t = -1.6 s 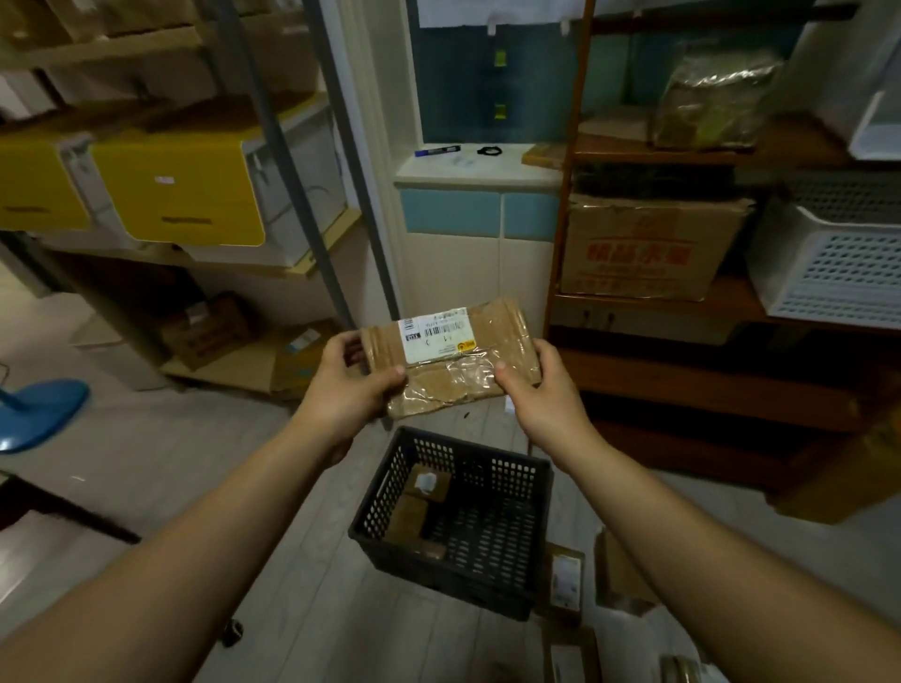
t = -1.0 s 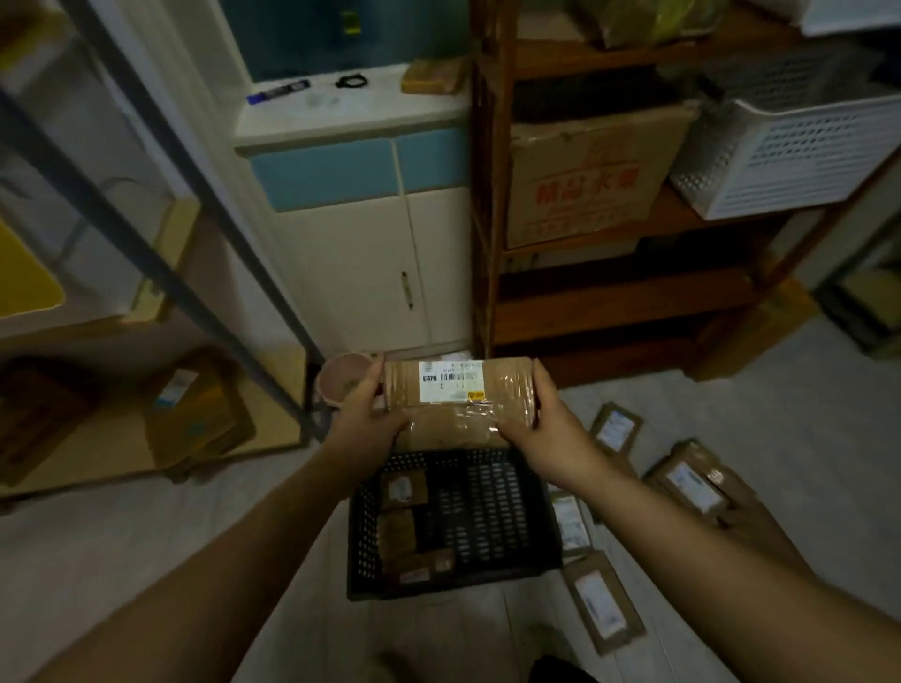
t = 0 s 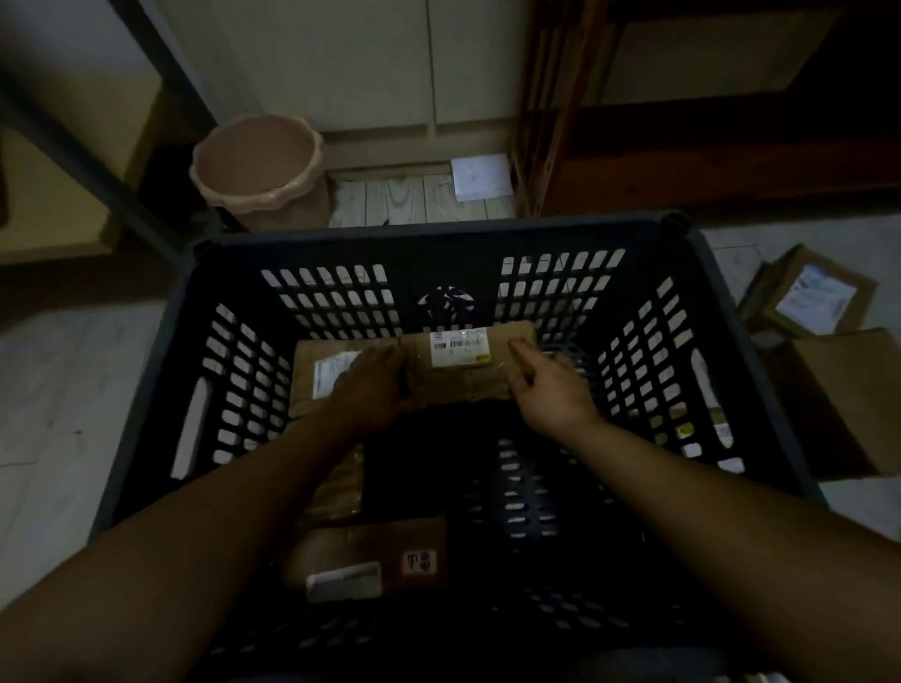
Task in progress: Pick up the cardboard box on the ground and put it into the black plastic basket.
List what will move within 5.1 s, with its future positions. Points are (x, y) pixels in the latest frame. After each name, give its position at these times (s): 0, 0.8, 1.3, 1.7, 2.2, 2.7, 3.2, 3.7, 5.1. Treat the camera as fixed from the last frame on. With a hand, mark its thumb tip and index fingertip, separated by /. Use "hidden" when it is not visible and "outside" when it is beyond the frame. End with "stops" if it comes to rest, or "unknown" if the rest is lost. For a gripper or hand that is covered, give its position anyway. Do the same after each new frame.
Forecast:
left hand: (431, 398)/(418, 357) (405, 370)/(381, 317) unknown
right hand: (512, 366)/(514, 330) (503, 349)/(527, 320) unknown

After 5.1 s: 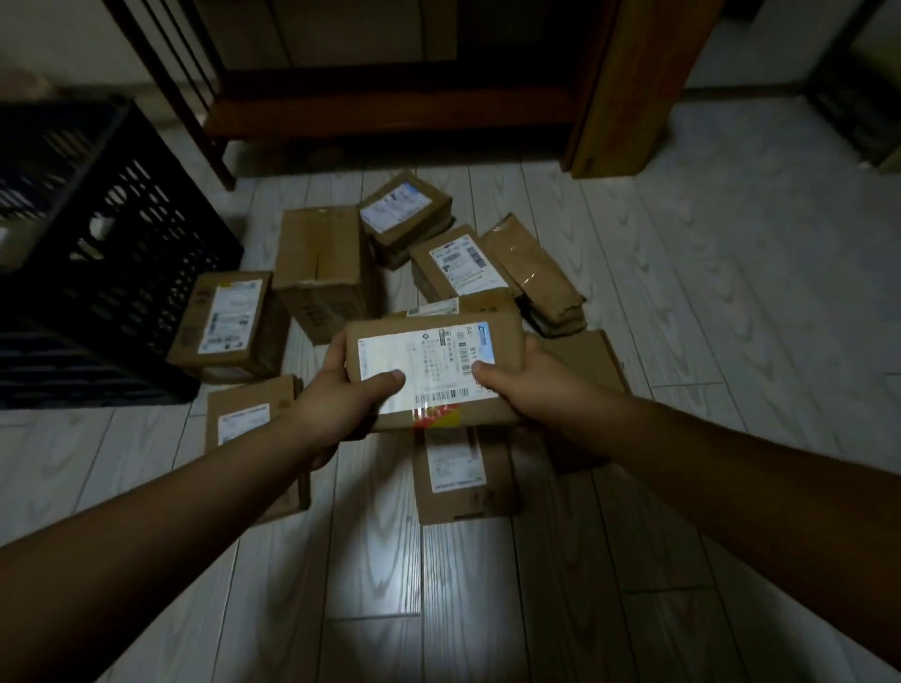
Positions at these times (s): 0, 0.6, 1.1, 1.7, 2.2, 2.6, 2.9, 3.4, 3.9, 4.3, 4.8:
cardboard box with white-blue label and red-yellow tape: (434, 369) (435, 184) outside hidden hidden hidden hidden hidden hidden outside (52, 183)
left hand: (399, 372)/(369, 327) (338, 167)/(287, 88) outside unknown
right hand: (467, 366)/(485, 335) (508, 153)/(547, 96) outside unknown

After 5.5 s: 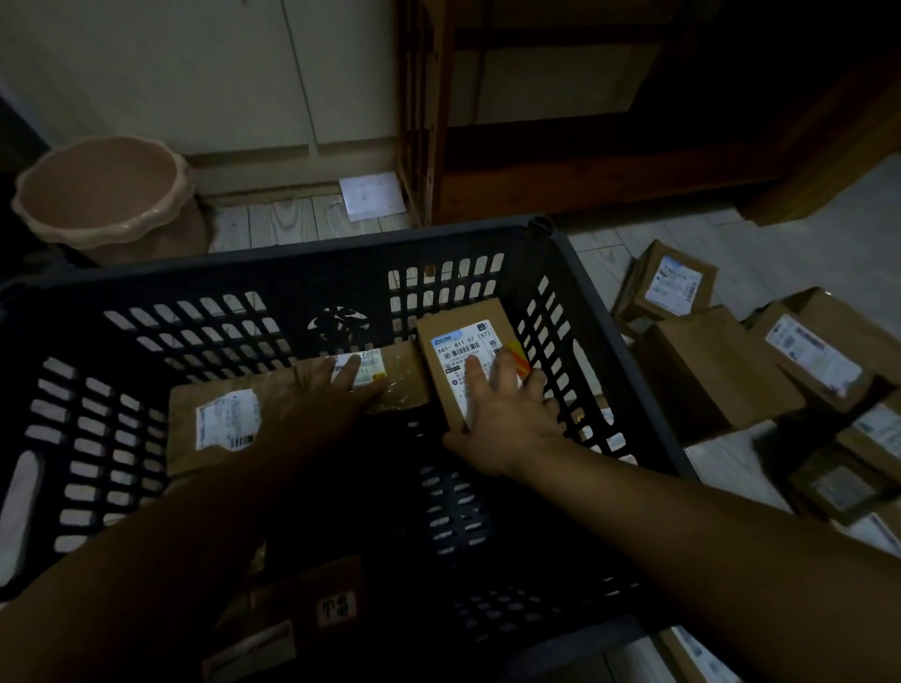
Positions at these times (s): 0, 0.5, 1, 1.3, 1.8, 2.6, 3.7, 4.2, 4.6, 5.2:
cardboard box with white-blue label and red-yellow tape: (476, 365) (478, 382) (487, 403) stops
ribbed cardboard box with clear tape: (859, 458) (859, 458) (859, 458) (859, 458) (859, 458) (859, 458) (859, 458) (859, 458) (852, 443) (900, 354)
left hand: (375, 435)/(382, 375) (347, 479)/(362, 389) (240, 427)/(228, 336) unknown
right hand: (438, 438)/(471, 350) (446, 454)/(478, 374) (522, 409)/(564, 319) unknown

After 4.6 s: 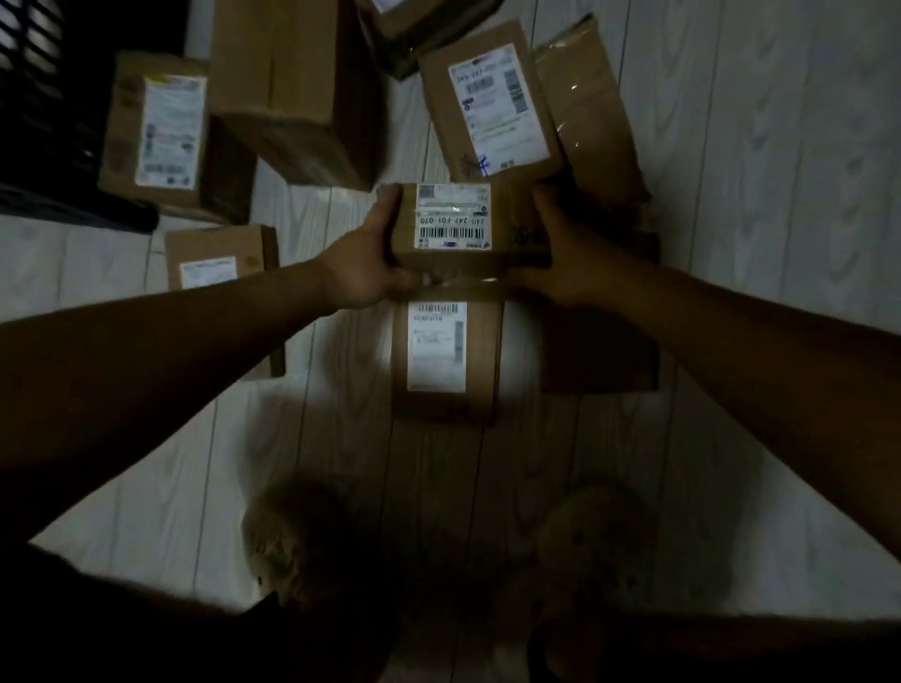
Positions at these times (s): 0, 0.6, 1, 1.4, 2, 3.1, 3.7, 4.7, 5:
ribbed cardboard box with clear tape: (466, 237) (474, 92) outside hidden hidden hidden hidden outside outside
left hand: (429, 279)/(387, 182) (385, 62)/(366, 48) outside unknown
right hand: (500, 272)/(530, 164) (601, 39)/(601, 45) unknown

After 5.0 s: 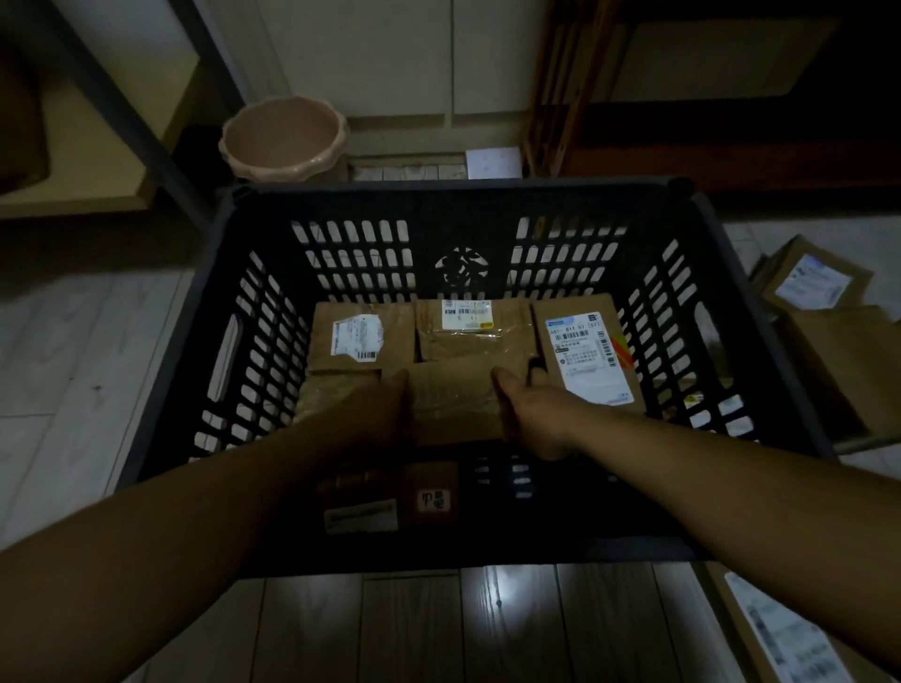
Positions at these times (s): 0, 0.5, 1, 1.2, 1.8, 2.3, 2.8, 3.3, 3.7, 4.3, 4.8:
ribbed cardboard box with clear tape: (456, 401) (455, 411) (473, 413) stops
left hand: (418, 434)/(400, 366) (413, 411)/(400, 349) unknown
right hand: (511, 436)/(493, 360) (504, 411)/(509, 371) unknown

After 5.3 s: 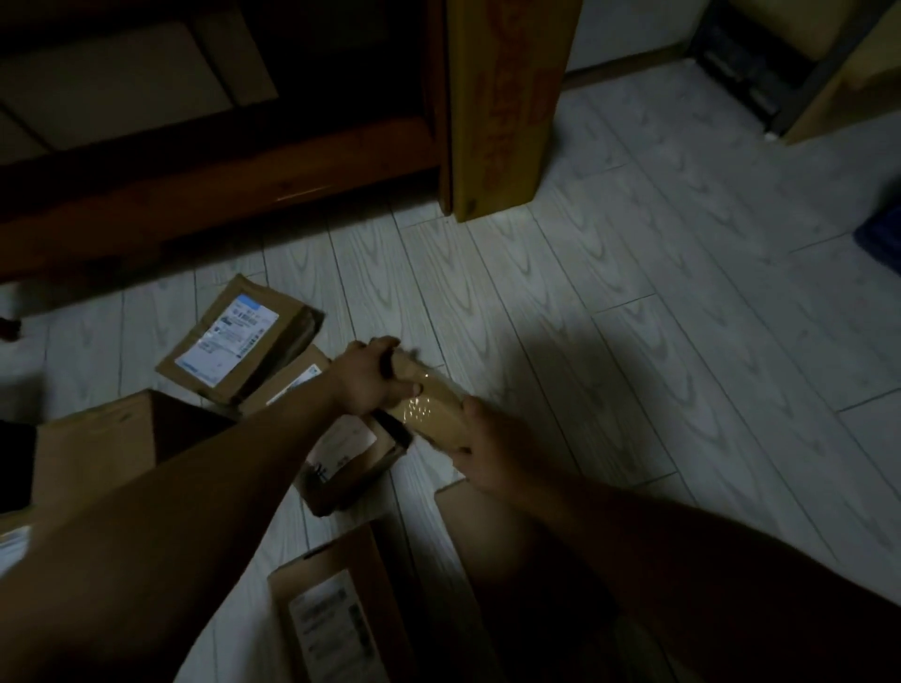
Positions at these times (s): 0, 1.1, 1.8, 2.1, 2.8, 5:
long crumpled taped cardboard box with pale green label: (427, 401) (321, 214) hidden hidden hidden outside
left hand: (421, 384)/(395, 331) (96, 202)/(46, 91) unknown
right hand: (450, 440)/(460, 392) (411, 81)/(462, 81) unknown

